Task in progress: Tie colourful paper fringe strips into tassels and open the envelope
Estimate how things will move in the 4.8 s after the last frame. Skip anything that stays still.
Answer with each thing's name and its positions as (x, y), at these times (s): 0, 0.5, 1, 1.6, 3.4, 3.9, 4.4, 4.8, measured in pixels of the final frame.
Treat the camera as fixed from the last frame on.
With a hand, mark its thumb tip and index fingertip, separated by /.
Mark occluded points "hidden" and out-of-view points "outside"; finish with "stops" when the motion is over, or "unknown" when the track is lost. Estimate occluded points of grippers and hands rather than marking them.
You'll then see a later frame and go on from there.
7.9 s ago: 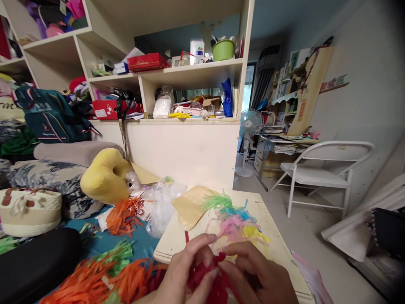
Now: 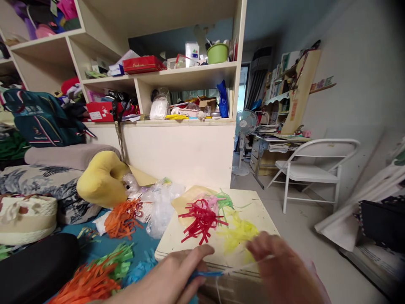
red paper tassel: (201, 220) (201, 214) (216, 210) (195, 287) hidden hidden (132, 277) (132, 277)
blue paper tassel: (201, 277) (167, 278) (167, 278) (167, 278) (167, 278) hidden hidden hidden
pink paper tassel: (209, 203) (209, 203) (209, 203) (209, 203) (209, 203) (213, 215) (201, 211) (203, 218)
thin white string: (231, 271) hidden hidden (208, 257) hidden hidden hidden hidden
left hand: (197, 281)/(214, 258) (219, 231)/(217, 229) (219, 202)/(220, 197) (199, 273)/(208, 235) unknown

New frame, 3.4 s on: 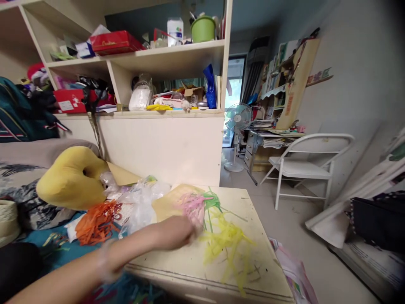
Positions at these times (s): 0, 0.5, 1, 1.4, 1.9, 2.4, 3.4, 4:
pink paper tassel: (194, 208) (196, 217) (179, 213) (182, 221) (171, 283) outside outside outside
thin white string: hidden hidden hidden hidden hidden hidden (154, 297) outside

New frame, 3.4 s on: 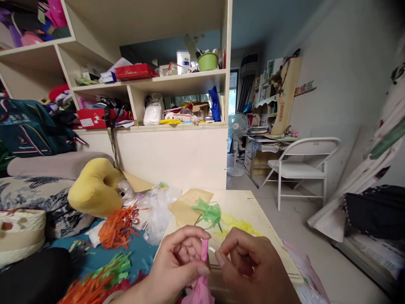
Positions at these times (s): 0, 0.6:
thin white string: (213, 250) (212, 261)

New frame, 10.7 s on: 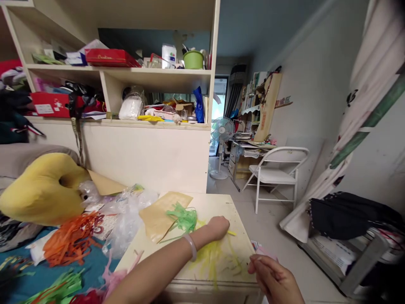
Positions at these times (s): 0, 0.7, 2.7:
yellow paper tassel: (212, 251) outside hidden
green paper tassel: (184, 218) (184, 218) (199, 242)
left hand: (235, 234)/(235, 228) (170, 298)/(188, 251) (204, 222)/(206, 219)
right hand: (251, 257)/(249, 269) (187, 272)/(188, 297) (231, 240)/(230, 249)

